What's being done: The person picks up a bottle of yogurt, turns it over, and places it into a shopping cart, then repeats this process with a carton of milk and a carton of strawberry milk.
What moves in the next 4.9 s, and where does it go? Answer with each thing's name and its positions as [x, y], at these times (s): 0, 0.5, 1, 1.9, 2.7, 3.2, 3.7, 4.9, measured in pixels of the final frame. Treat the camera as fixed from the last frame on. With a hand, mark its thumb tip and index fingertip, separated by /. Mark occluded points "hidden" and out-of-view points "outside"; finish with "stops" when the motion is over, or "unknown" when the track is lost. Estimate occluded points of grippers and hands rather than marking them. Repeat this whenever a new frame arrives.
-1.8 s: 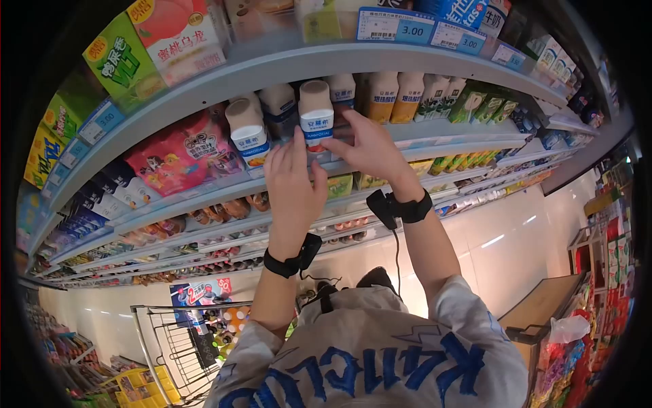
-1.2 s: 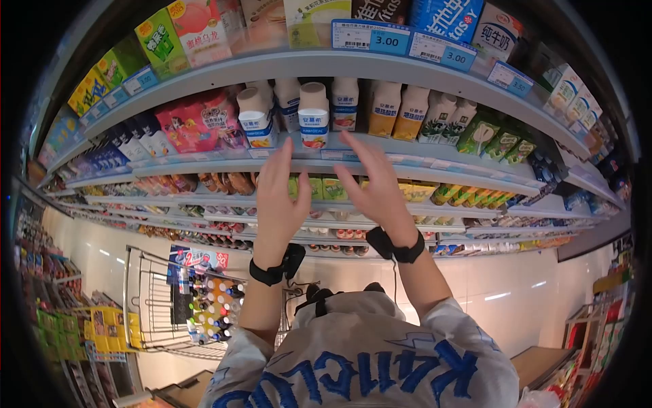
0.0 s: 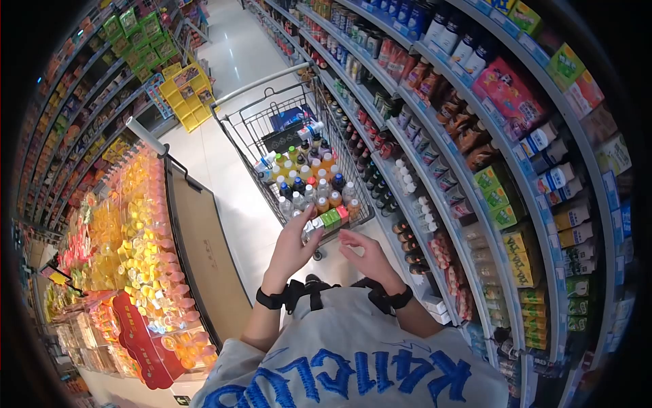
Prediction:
white yogurt bottle with blue label: [310, 130] [310, 130] [310, 130] [312, 143] [302, 227] [322, 246] [426, 268] [487, 244]
left hand: [321, 231]/[312, 204] [274, 209]/[264, 191] [294, 156]/[288, 156] [309, 144]/[299, 137] [293, 210]/[283, 195] [316, 253]/[316, 225] [452, 291]/[461, 259] [515, 237]/[517, 224]
right hand: [343, 250]/[343, 231] [311, 216]/[312, 205] [310, 151]/[311, 149] [312, 127]/[312, 131] [299, 204]/[298, 201] [339, 248]/[337, 235] [464, 301]/[450, 289] [513, 270]/[523, 259]

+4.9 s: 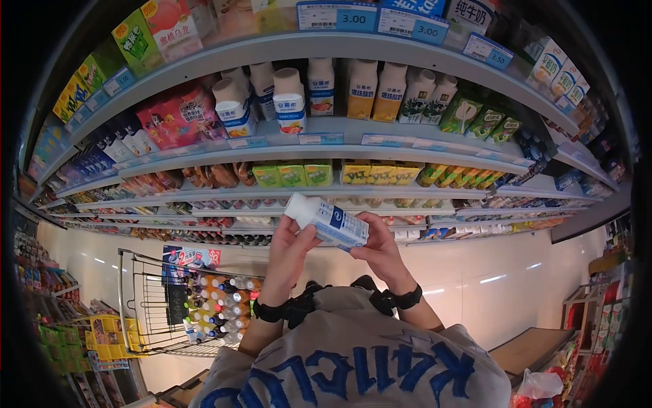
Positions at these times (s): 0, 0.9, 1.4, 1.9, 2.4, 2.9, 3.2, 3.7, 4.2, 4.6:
white yogurt bottle with blue label: [328, 221] [290, 214] [316, 213] [316, 225] [315, 230] [321, 226] [314, 228] [328, 224] [335, 242] [327, 236]
left hand: [312, 228]/[307, 204] [277, 219]/[284, 200] [294, 222]/[299, 198] [289, 227]/[295, 208] [293, 229]/[291, 209] [294, 227]/[300, 209] [294, 230]/[298, 210] [314, 238]/[309, 211] [329, 265]/[319, 220] [321, 244]/[297, 203]
right hand: [353, 248]/[355, 215] [319, 243]/[320, 210] [339, 247]/[336, 221] [347, 248]/[336, 225] [344, 254]/[351, 214] [347, 258]/[346, 220] [349, 258]/[345, 224] [338, 266]/[345, 225] [329, 266]/[330, 224] [328, 282]/[331, 233]

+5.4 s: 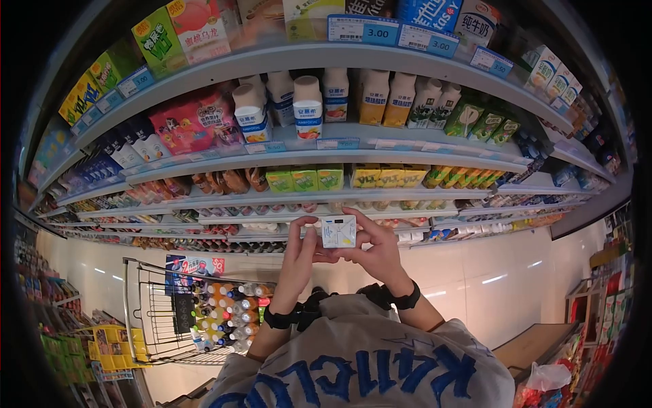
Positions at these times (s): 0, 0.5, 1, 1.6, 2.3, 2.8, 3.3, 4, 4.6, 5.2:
white yogurt bottle with blue label: [338, 232] [295, 221] [343, 173] [338, 107] stops
left hand: [309, 229]/[316, 220] [280, 232]/[269, 191] [316, 204]/[301, 160] [351, 160]/[325, 122] [356, 156]/[330, 122] [338, 224]/[317, 200] [284, 289]/[256, 276] [218, 393]/[198, 390] [200, 363]/[192, 367] [193, 344]/[191, 345]
right hand: [339, 253]/[345, 208] [321, 253]/[313, 216] [337, 201]/[351, 161] [349, 128]/[355, 105] [350, 127]/[359, 105] [356, 217]/[348, 194] [316, 302]/[298, 290] [240, 379]/[228, 369] [202, 347]/[204, 345] [187, 338]/[191, 342]

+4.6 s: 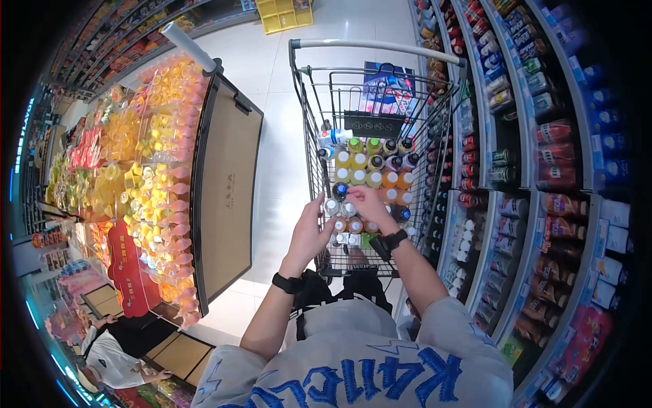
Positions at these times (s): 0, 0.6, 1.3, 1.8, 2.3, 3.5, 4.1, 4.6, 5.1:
white yogurt bottle with blue label: [334, 138] [336, 136] [349, 168] [339, 291] [361, 352] [472, 402] [489, 384] [483, 397] [478, 400]
left hand: [335, 220]/[322, 195] [333, 140]/[329, 134] [347, 181]/[344, 174] [317, 309]/[322, 288] [353, 392]/[372, 374] outside outside/[503, 399] outside outside
right hand: [349, 195]/[348, 191] [340, 130]/[333, 134] [355, 164]/[352, 165] [345, 303]/[340, 293] [373, 395]/[379, 378] outside outside outside outside

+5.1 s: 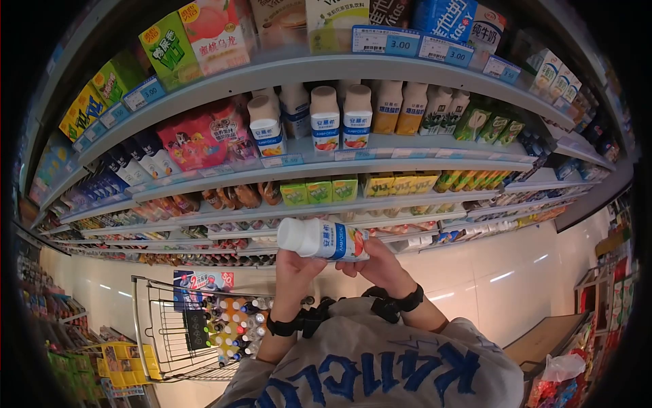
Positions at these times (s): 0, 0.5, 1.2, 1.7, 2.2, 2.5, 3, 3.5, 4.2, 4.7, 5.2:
white yogurt bottle with blue label: [323, 240] [319, 234] [333, 233] [344, 229] [354, 226] [343, 230] [353, 225] [345, 235] [355, 233] [334, 212] [302, 153]
left hand: [321, 259]/[310, 230] [311, 247]/[301, 223] [329, 243]/[316, 217] [344, 241]/[328, 215] [350, 240]/[337, 213] [340, 237]/[324, 210] [348, 235]/[337, 208] [357, 253]/[335, 205] [336, 228]/[335, 204] [341, 229]/[312, 193] [297, 169]/[277, 138]
right hand: [366, 237]/[338, 241] [367, 243]/[344, 241] [378, 252]/[362, 233] [376, 253]/[375, 223] [396, 244]/[370, 230] [385, 250]/[371, 225] [374, 259]/[366, 229] [358, 265]/[354, 231] [370, 258]/[368, 209] [359, 248]/[351, 205] [312, 163]/[315, 129]

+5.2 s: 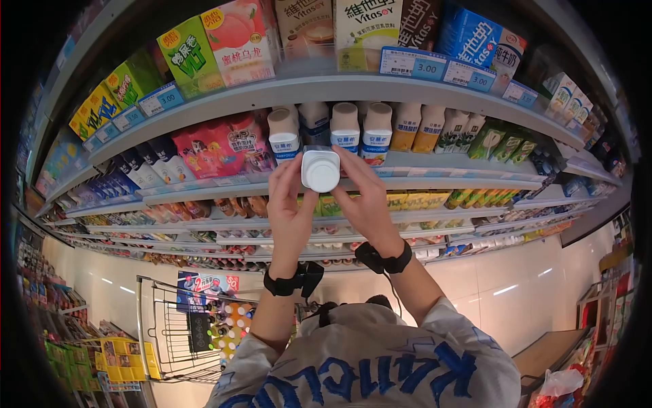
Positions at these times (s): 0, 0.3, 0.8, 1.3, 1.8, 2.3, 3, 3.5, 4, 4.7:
white yogurt bottle with blue label: [321, 169] [314, 151] [317, 143] stops
wire shopping cart: [202, 328] [202, 328] [202, 328] [202, 328] [202, 328] [202, 328] [202, 328] [202, 328] [214, 343] [229, 343]
left hand: [317, 186]/[299, 154] [306, 172]/[289, 144] [310, 176]/[296, 153] [311, 187]/[305, 159] [345, 244]/[335, 222] [341, 335]/[325, 328] [288, 403]/[275, 399] [287, 385]/[283, 384] [314, 375]/[300, 373] [326, 370]/[307, 373]
right hand: [332, 181]/[337, 148] [326, 171]/[329, 140] [326, 169]/[332, 153] [326, 186]/[332, 161] [372, 248]/[368, 226] [368, 332]/[357, 322] [312, 385]/[305, 376] [313, 332]/[305, 321] [311, 321]/[295, 314] [320, 318]/[303, 313]

